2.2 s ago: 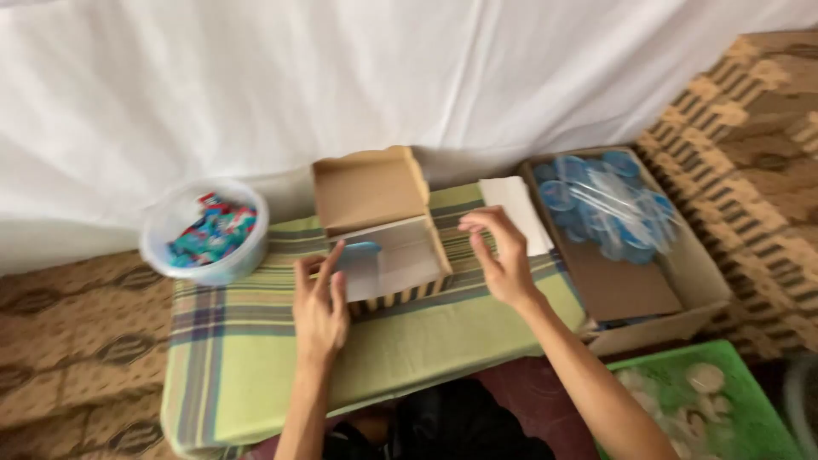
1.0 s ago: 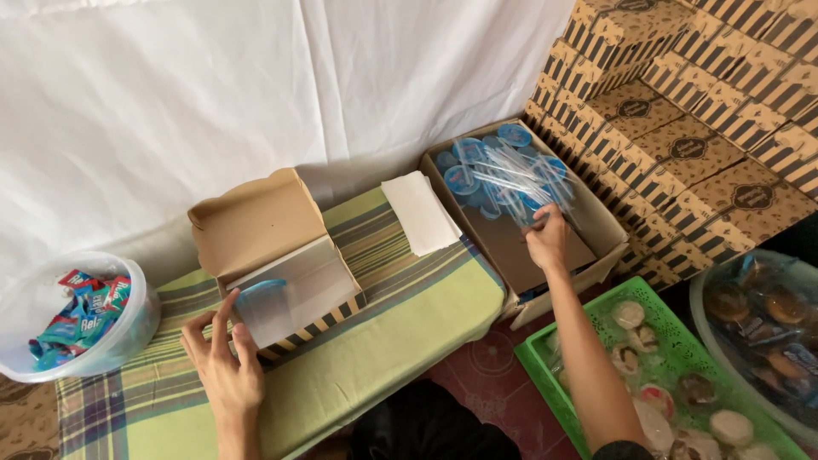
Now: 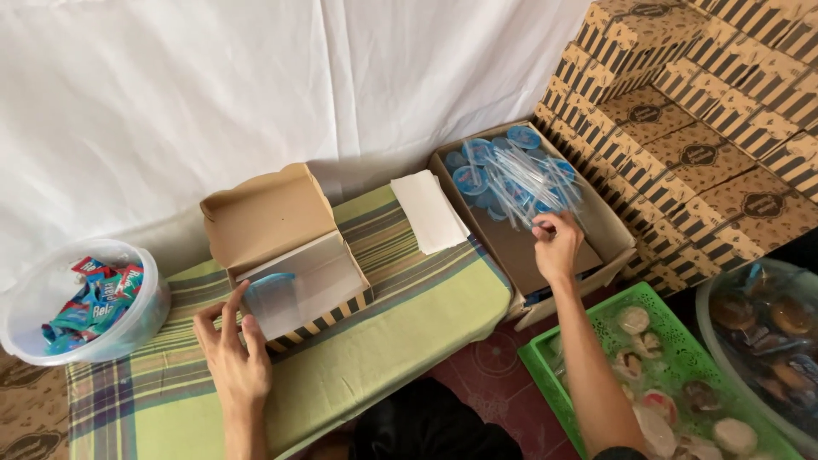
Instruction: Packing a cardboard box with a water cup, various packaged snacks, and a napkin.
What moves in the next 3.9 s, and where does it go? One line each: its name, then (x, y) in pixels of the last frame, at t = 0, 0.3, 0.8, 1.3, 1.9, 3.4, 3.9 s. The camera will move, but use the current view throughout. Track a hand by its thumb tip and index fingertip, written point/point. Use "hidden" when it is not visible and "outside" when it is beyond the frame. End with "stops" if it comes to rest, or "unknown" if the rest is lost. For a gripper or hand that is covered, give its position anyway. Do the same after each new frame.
clear wrapped straw: (519, 204) (508, 206) (338, 247) (276, 263) (271, 267) hidden hidden
left hand: (249, 316)/(246, 286) (250, 315)/(249, 286) (250, 324)/(247, 288) (246, 324)/(245, 288) (244, 327)/(243, 290) (266, 312)/(254, 280) (266, 313)/(256, 282)
right hand: (543, 235)/(534, 220) (527, 226)/(523, 220) (365, 241)/(364, 236) (315, 257)/(317, 255) (303, 266)/(316, 264) (598, 415)/(602, 349) (629, 403)/(613, 353)

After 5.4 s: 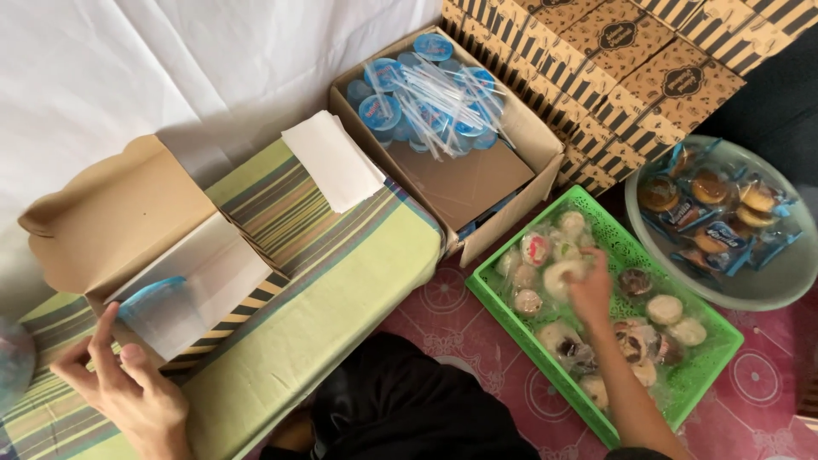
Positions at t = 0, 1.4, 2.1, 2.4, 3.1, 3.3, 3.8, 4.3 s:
pale bun in clear wrapper: (565, 277) (319, 234) (225, 293) (230, 298) (231, 303) (227, 305) (232, 300) (232, 300)
left hand: (127, 348)/(117, 307) (123, 367)/(106, 322) (173, 361)/(169, 360) (169, 361)/(175, 354) (175, 357)/(175, 340) (174, 357)/(175, 344) (178, 354)/(176, 339) (186, 355)/(179, 338)
right hand: (567, 282)/(581, 248) (299, 248)/(316, 197) (208, 336)/(170, 304) (214, 300)/(185, 295) (212, 290)/(215, 297) (203, 288)/(203, 297) (241, 273)/(243, 273) (280, 265)/(264, 235)

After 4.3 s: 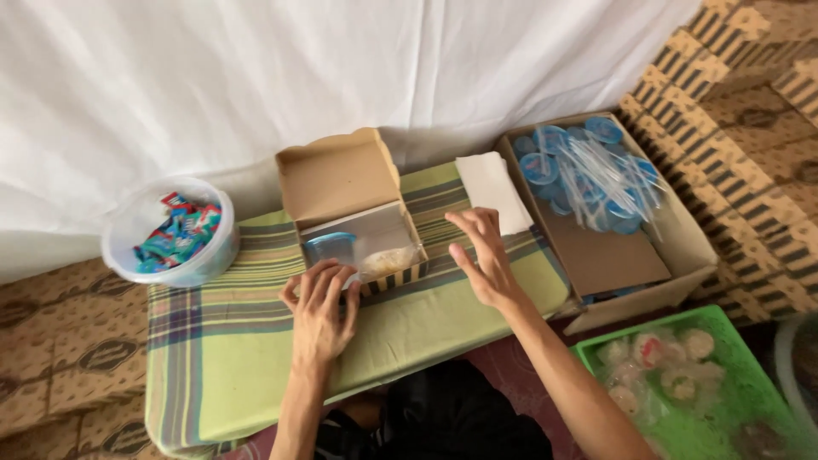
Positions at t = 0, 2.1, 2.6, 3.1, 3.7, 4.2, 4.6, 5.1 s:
cake in blue and clear packet: hidden outside outside (627, 211) (395, 207) (380, 230) (374, 236) (368, 234)
right hand: (449, 244)/(439, 219) (803, 397)/outside outside (614, 235)/(677, 204) (396, 212)/(416, 169) (384, 231)/(379, 206) (388, 239)/(365, 229) (373, 258)/(351, 226)

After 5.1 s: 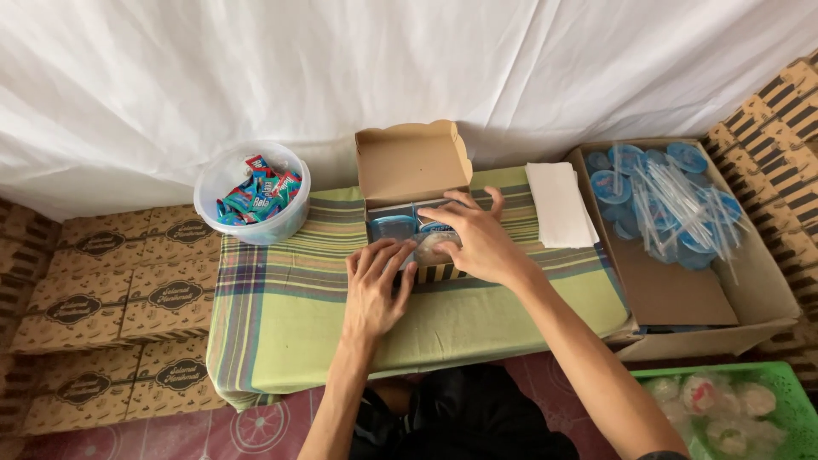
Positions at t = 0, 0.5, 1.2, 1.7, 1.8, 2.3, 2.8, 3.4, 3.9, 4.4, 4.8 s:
clear wrapped straw: hidden hidden hidden hidden hidden hidden hidden (609, 166) (575, 168) (439, 200) (466, 183)
left hand: (414, 262)/(416, 242) (415, 262)/(417, 241) (411, 261)/(413, 245) (403, 259)/(408, 239) stops
right hand: (437, 247)/(421, 214) (435, 232)/(433, 212) (467, 254)/(454, 238) (469, 250)/(450, 229) (467, 250)/(447, 233) (559, 203)/(561, 196) (587, 209)/(591, 192) (598, 219)/(601, 191) (605, 184)/(617, 190) (470, 186)/(469, 187) (495, 169)/(491, 174)

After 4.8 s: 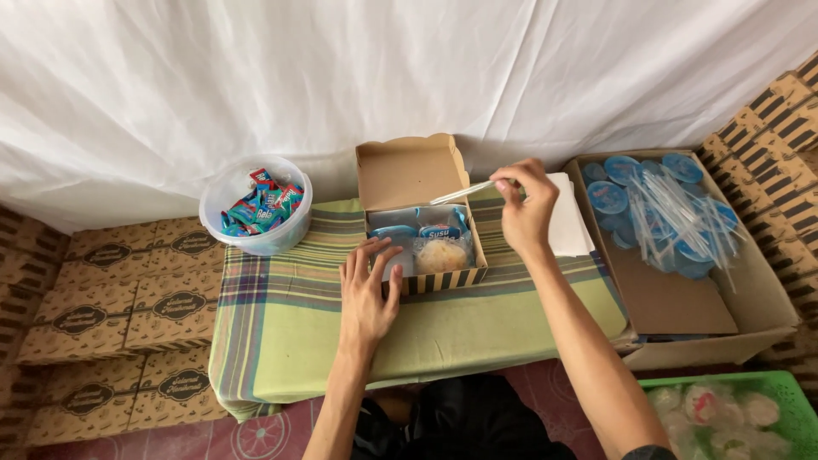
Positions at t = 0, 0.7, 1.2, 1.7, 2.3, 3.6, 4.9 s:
clear wrapped straw: (464, 192) (442, 208) (431, 213) (432, 218) hidden hidden hidden
red and blue Relaxa candy: hidden hidden hidden hidden hidden (275, 180) (430, 216)
left hand: (399, 266)/(403, 251) (398, 266)/(403, 251) (398, 266)/(403, 251) (399, 265)/(403, 250) (398, 265)/(403, 250) (274, 175)/(278, 168) (436, 231)/(425, 207)
right hand: (493, 178)/(489, 183) (447, 206)/(453, 203) (443, 219)/(437, 215) (450, 227)/(436, 221) (446, 228)/(433, 217) (464, 244)/(447, 229) (462, 245)/(445, 231)

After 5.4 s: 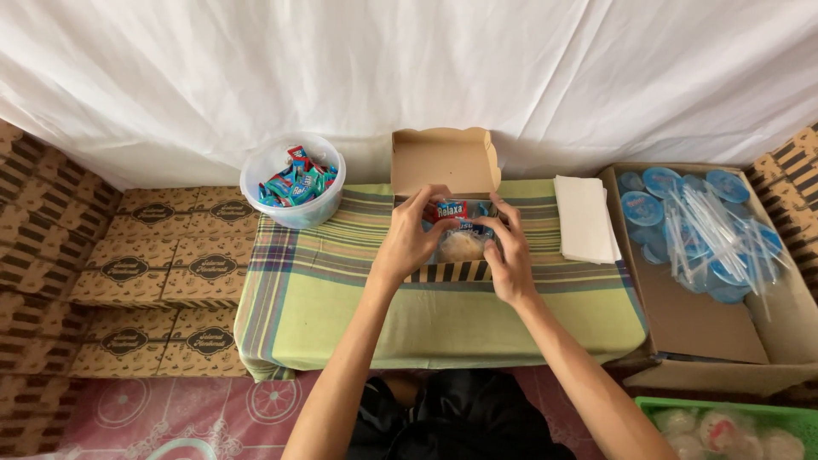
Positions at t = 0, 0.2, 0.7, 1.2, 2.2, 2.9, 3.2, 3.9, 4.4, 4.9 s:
striped cardboard snack box: (445, 208) (445, 208) (445, 208) (445, 208) (445, 208) (447, 208) (448, 215) (450, 233) (450, 224) (450, 217)
red and blue Relaxa candy: (449, 210) (448, 208) (454, 226) stops
left hand: (459, 223)/(450, 199) (459, 220)/(454, 199) (465, 239)/(457, 223) (459, 237)/(453, 220) (395, 183)/(384, 163) (388, 192)/(383, 168) (382, 202)/(385, 183) (381, 211)/(388, 188) (386, 206)/(386, 191) (391, 200)/(393, 186)
right hand: (485, 241)/(470, 225) (485, 240)/(470, 225) (485, 241)/(471, 225) (477, 252)/(458, 231) (494, 242)/(484, 209) (504, 232)/(508, 197) (506, 229)/(510, 196) (508, 228)/(498, 210) (511, 229)/(507, 200) (510, 228)/(506, 196)

